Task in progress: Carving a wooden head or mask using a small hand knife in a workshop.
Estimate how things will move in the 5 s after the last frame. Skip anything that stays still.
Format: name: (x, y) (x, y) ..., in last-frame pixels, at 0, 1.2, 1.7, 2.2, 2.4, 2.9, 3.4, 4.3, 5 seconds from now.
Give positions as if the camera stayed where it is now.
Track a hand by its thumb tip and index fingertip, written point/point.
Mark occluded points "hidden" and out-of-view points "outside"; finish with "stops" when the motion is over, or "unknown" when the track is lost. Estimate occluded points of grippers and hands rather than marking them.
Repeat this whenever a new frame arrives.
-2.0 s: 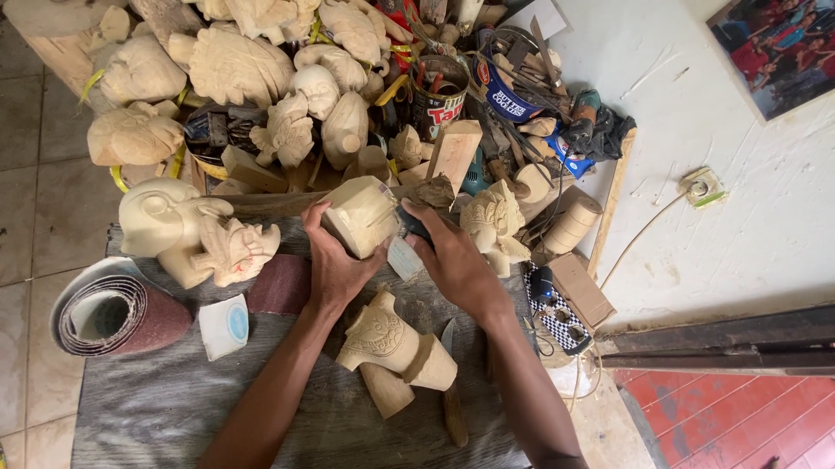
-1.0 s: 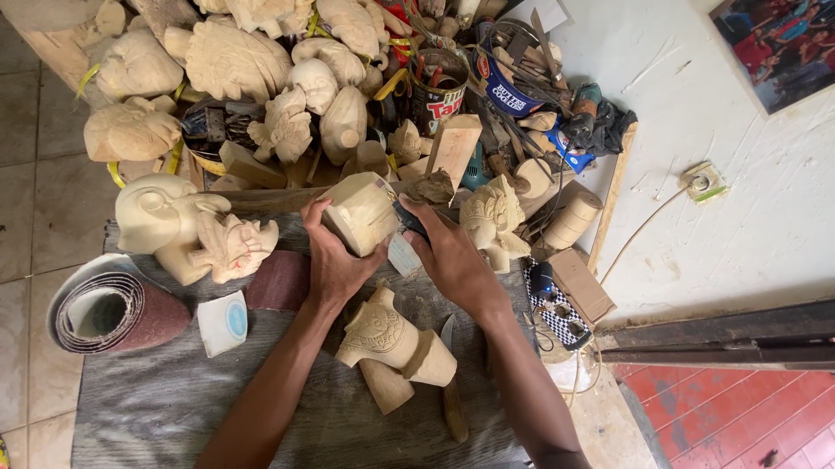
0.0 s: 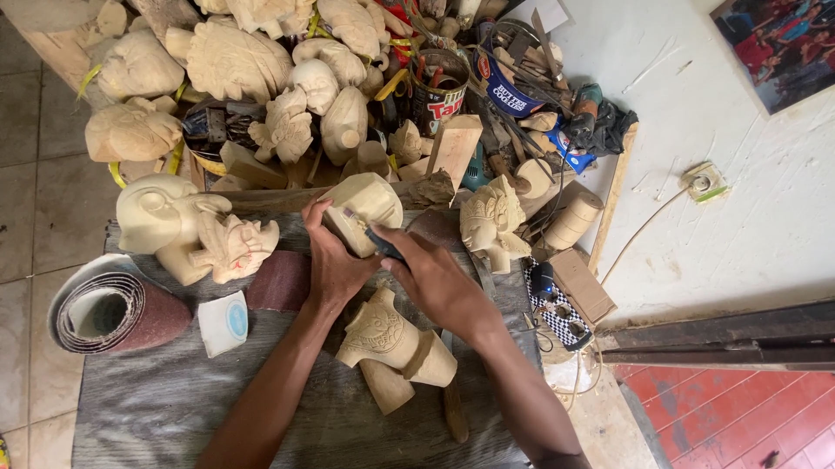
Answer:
dark handheld rotary carving tool: (381, 242) (390, 232) (390, 232) (386, 238) (395, 228) (382, 243) (383, 242) (384, 246) (405, 238)
right hand: (388, 271)/(376, 239) (393, 255)/(381, 227) (398, 255)/(387, 224) (384, 264)/(370, 229) (397, 253)/(384, 221) (384, 264)/(366, 230) (384, 259)/(368, 224) (388, 264)/(372, 232) (405, 253)/(389, 223)

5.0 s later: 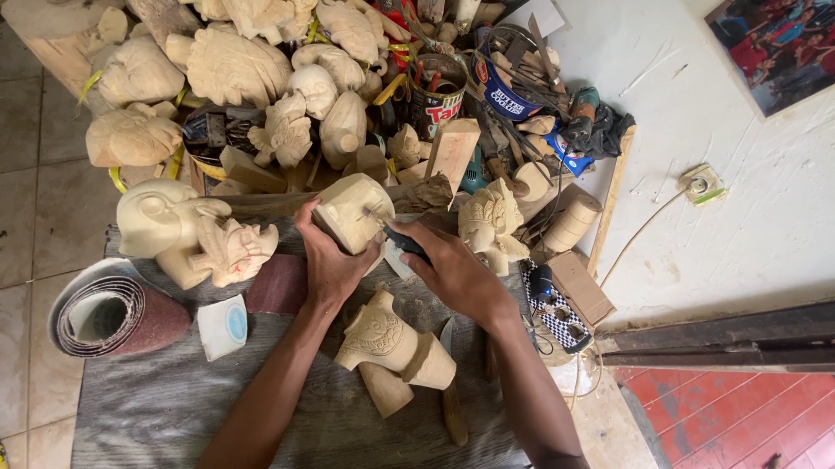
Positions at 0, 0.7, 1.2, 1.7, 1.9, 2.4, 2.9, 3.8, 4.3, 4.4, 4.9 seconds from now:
dark handheld rotary carving tool: (402, 241) (399, 231) (404, 228) (401, 231) (398, 234) (395, 245) (404, 239) (412, 237) (422, 247) (415, 249) (422, 249)
left hand: (377, 240)/(317, 202) (379, 239)/(320, 199) (380, 242)/(324, 200) (380, 241)/(326, 202) (381, 242)/(326, 203) (382, 245)/(329, 207) (383, 243)/(328, 204) (392, 253)/(348, 229) stops
right hand: (402, 256)/(386, 226) (400, 255)/(385, 224) (403, 242)/(391, 210) (400, 251)/(385, 219) (397, 252)/(381, 221) (394, 259)/(376, 223) (406, 256)/(387, 221) (408, 254)/(391, 216) (417, 262)/(395, 228) stops

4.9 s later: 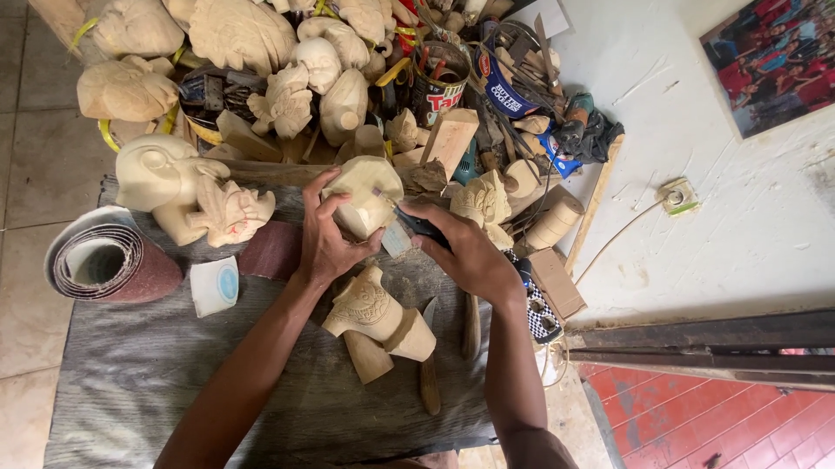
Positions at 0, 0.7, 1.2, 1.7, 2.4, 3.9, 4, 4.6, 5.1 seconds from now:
dark handheld rotary carving tool: (419, 225) (422, 224) (422, 219) (421, 221) (429, 215) (424, 221) (428, 223) (442, 195) (417, 196)
right hand: (413, 238)/(393, 204) (416, 238)/(397, 206) (418, 235)/(401, 201) (419, 234)/(402, 202) (427, 229)/(413, 196) (423, 235)/(406, 202) (425, 236)/(409, 203) (432, 211)/(435, 160) (420, 213)/(428, 163)

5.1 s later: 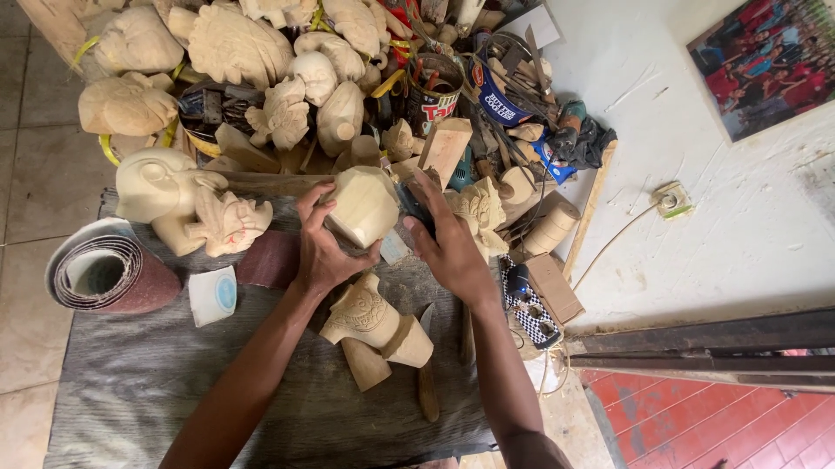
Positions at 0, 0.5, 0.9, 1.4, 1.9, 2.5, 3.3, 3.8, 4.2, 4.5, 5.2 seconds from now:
dark handheld rotary carving tool: (411, 203) (422, 190) (420, 194) (408, 202) (408, 209) (406, 212) (393, 224) (395, 226) (403, 218) (412, 214) (402, 222)
left hand: (381, 236)/(335, 206) (382, 247)/(344, 205) (380, 247)/(348, 192) (375, 241)/(343, 174) (362, 258)/(344, 178) (383, 228)/(330, 170) (377, 233)/(330, 173) (376, 236)/(330, 174) (377, 239)/(333, 175) stops
right hand: (413, 219)/(421, 171) (421, 206)/(424, 177) (421, 209)/(421, 180) (408, 215)/(407, 180) (408, 222)/(401, 183) (409, 230)/(396, 203) (390, 237)/(373, 213) (392, 236)/(371, 213) (397, 228)/(381, 202) (405, 227)/(391, 200) (395, 235)/(379, 209)

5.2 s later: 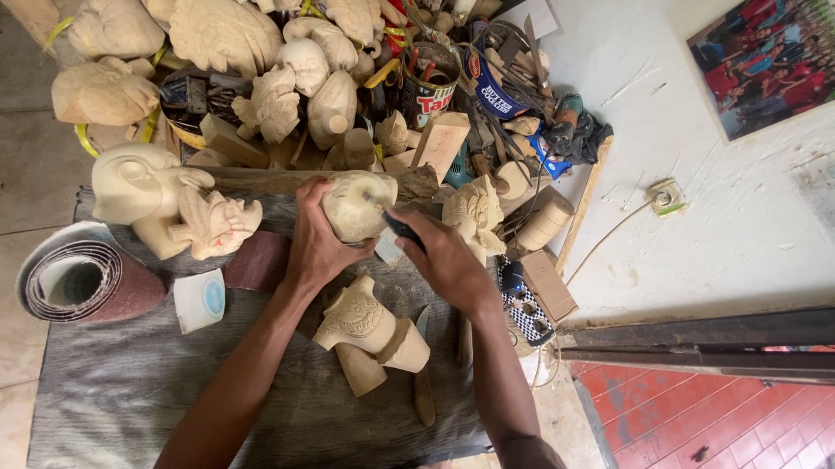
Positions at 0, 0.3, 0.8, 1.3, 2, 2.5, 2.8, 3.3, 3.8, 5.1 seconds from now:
right hand: (393, 242)/(376, 214) (399, 242)/(384, 213) (387, 247)/(373, 216) (379, 254)/(363, 219) (387, 250)/(368, 222) (387, 248)/(367, 220) (395, 238)/(381, 207) (407, 234)/(391, 199) (401, 244)/(387, 212) (385, 249)/(373, 218)

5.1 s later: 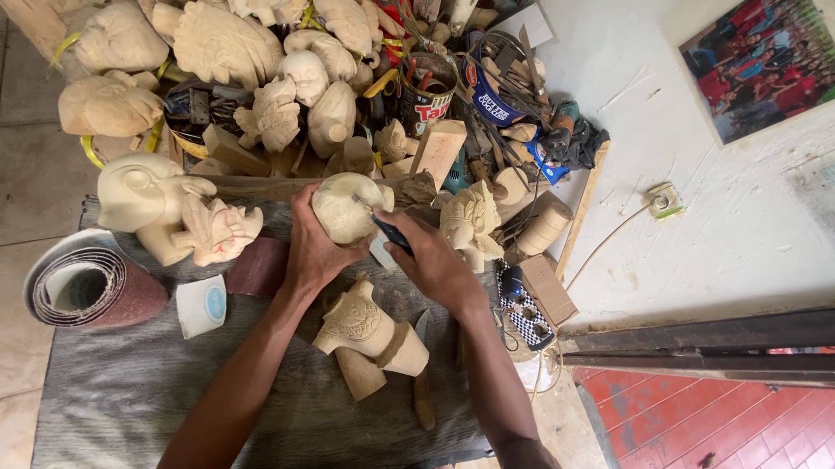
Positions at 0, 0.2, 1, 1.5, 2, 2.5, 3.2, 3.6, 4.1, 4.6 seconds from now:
dark handheld rotary carving tool: (390, 232) (381, 239) (388, 240) (379, 249) (383, 241) stops
right hand: (383, 252)/(371, 222) (379, 258)/(362, 231) (384, 259)/(363, 229) (380, 270)/(358, 243) (378, 258)/(358, 226) stops

